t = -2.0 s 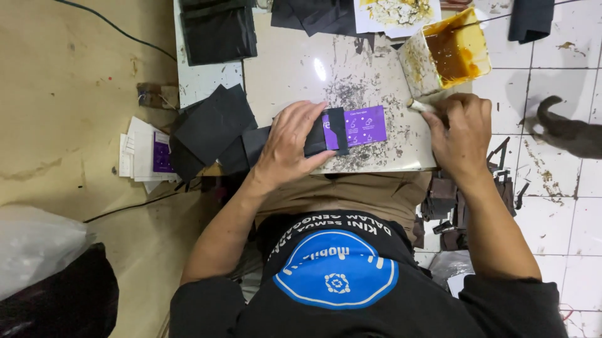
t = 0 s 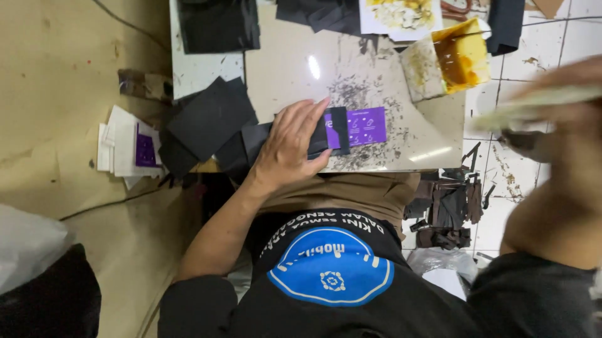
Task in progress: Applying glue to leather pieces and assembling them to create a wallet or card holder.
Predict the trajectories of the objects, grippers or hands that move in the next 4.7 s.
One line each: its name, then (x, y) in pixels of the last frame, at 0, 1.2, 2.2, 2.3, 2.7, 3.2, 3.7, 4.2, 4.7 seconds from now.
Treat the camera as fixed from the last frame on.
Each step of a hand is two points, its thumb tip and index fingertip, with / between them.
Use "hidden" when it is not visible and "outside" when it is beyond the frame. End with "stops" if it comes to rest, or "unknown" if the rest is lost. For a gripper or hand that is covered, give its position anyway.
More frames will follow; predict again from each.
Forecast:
white glue applicator stick: hidden (354, 133) (346, 121) (346, 120) (345, 118) (347, 110) (350, 138) (354, 148) (355, 135)

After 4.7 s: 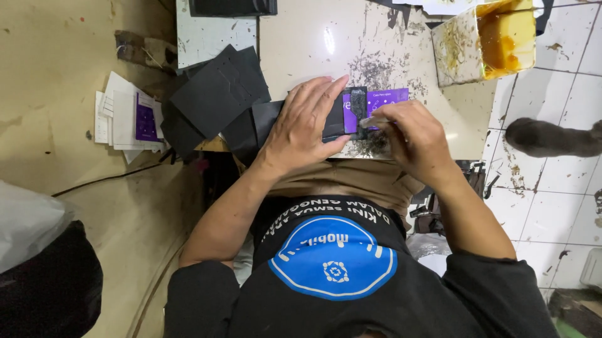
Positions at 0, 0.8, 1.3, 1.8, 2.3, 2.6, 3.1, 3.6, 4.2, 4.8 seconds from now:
black leather card holder with purple card insert: (337, 117) (348, 108) (345, 111) (342, 123) (350, 116) (361, 102) (355, 98) (351, 100) (352, 101) (342, 104)
white glue applicator stick: (375, 120) (497, 30) (516, 40) (592, 103) (438, 107) (432, 102) (386, 87) (379, 102) (432, 127) (338, 88)
left hand: (345, 138)/(346, 79) (357, 127)/(351, 68) (351, 126)/(343, 69) (347, 123)/(333, 91) (351, 129)/(341, 86) (368, 92)/(352, 71) (351, 115)/(341, 51) (352, 119)/(337, 53) (350, 115)/(334, 51) (324, 75)/(313, 29)
right hand: (378, 123)/(373, 116) (512, 36)/(510, 18) (543, 38)/(533, 28) outside (464, 99)/(462, 89) (454, 96)/(453, 85) (401, 82)/(398, 72) (391, 96)/(385, 87) (442, 123)/(440, 110) (343, 86)/(340, 79)

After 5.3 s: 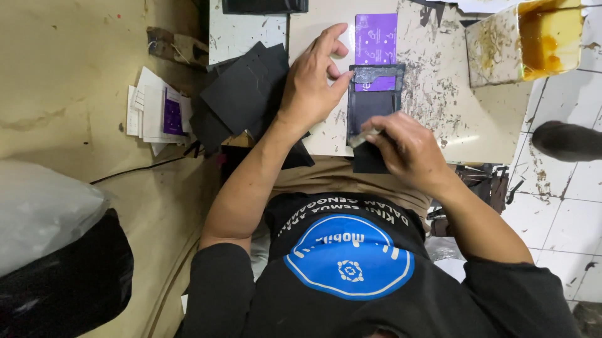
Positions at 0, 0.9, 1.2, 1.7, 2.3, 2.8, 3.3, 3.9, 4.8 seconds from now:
black leather card holder with purple card insert: (375, 101) (390, 110) (388, 113) (387, 106) (382, 102) (381, 100) (378, 102) (379, 103) (373, 103)
white glue applicator stick: (365, 136) (466, 103) stops
left hand: (351, 75)/(345, 27) (382, 160)/(395, 156) (384, 149)/(391, 139) (367, 111)/(360, 120) (363, 101)/(354, 115) (363, 100)/(354, 114) (362, 97)/(352, 114) (360, 100)/(349, 113) (363, 127)/(362, 109)
right hand: (372, 136)/(367, 128) (453, 139)/(460, 130) (403, 147)/(424, 138) (401, 113)/(400, 105) (397, 108)/(392, 96) (396, 108)/(391, 94) (394, 108)/(388, 94) (396, 109)/(389, 96) (371, 112)/(365, 89)

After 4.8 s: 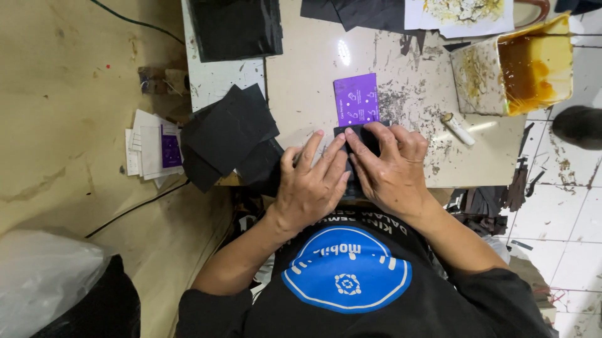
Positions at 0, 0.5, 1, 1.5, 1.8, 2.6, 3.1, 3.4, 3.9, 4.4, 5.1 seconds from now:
black leather card holder with purple card insert: (354, 153) (366, 157) (356, 170) (357, 171) (374, 171) (372, 170) (370, 171) (366, 183) (366, 183) (363, 167) (368, 165)
left hand: (348, 171)/(346, 153) (332, 163)/(343, 147) (322, 160)/(340, 141) (323, 162)/(342, 144) (362, 180)/(365, 149) (392, 222)/(391, 164) (368, 250)/(379, 207) (314, 215)/(288, 241) (298, 196)/(301, 204) (323, 190)/(323, 184) (333, 157)/(322, 131)
right hand: (356, 154)/(348, 133) (415, 136)/(408, 120) (341, 151)/(365, 100) (343, 189)/(366, 127) (386, 128)/(417, 82) (385, 125)/(403, 77) (388, 124)/(395, 84) (336, 147)/(357, 95) (411, 135)/(366, 61) (295, 124)/(289, 65) (434, 128)/(431, 90)

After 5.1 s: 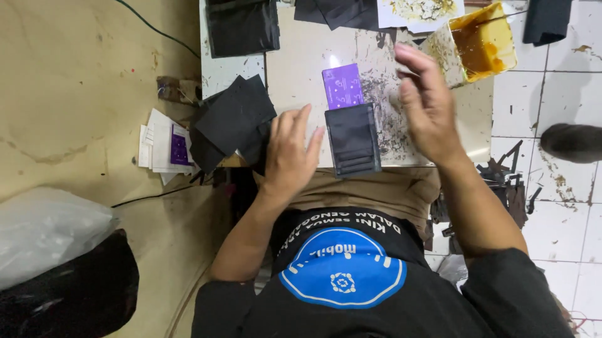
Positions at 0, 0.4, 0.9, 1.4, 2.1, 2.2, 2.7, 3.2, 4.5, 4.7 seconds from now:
black leather card holder with purple card insert: (352, 134) (355, 137) (350, 120) (347, 119) (352, 118) (353, 116) (349, 120) stops
white glue applicator stick: (435, 111) (436, 110) (482, 96) (478, 35) (500, 44) (496, 74) (373, 80) (364, 96) (385, 149) (382, 99)
left hand: (320, 128)/(310, 106) (343, 132)/(327, 114) (326, 106)/(321, 96) (333, 116)/(318, 95) (350, 129)/(340, 101) (355, 133)/(350, 105) (353, 134)/(349, 112) (355, 135)/(348, 112) stops
right hand: (397, 82)/(392, 53) (434, 117)/(443, 104) (473, 98)/(485, 90) (483, 40)/(475, 26) (505, 40)/(494, 27) (506, 66)/(488, 56) (377, 80)/(370, 69) (368, 92)/(359, 86) (393, 144)/(376, 138) (383, 100)/(376, 92)

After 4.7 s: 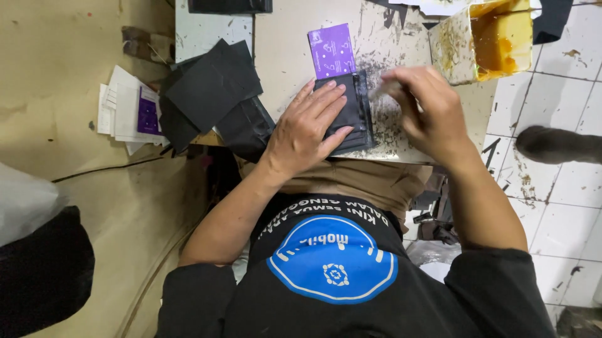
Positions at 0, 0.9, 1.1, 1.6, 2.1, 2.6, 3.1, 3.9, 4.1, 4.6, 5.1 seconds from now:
black leather card holder with purple card insert: (347, 111) (349, 110) (351, 109) (345, 108) (345, 108) (338, 112) (337, 119) (344, 113) (342, 110) (346, 112) (354, 104)
white glue applicator stick: (385, 89) (400, 142) (530, 66) (497, 35) (481, 112) (324, 76) (324, 101) (349, 159) (378, 139) (534, 41) (504, 42)
left hand: (352, 127)/(346, 98) (352, 128)/(348, 98) (346, 123)/(345, 91) (314, 86)/(312, 60) (311, 80)/(306, 56) (307, 80)/(300, 53) (312, 80)/(301, 52) (312, 80)/(304, 56) (312, 74)/(309, 53) (342, 62)/(328, 27) (295, 76)/(284, 71)
right hand: (387, 90)/(380, 80) (424, 144)/(407, 131) (545, 65)/(540, 59) (510, 38)/(502, 20) (494, 94)/(481, 83) (327, 70)/(322, 62) (327, 96)/(323, 92) (359, 157)/(346, 156) (388, 143)/(384, 132) (547, 42)/(538, 26) (517, 41)/(504, 27)

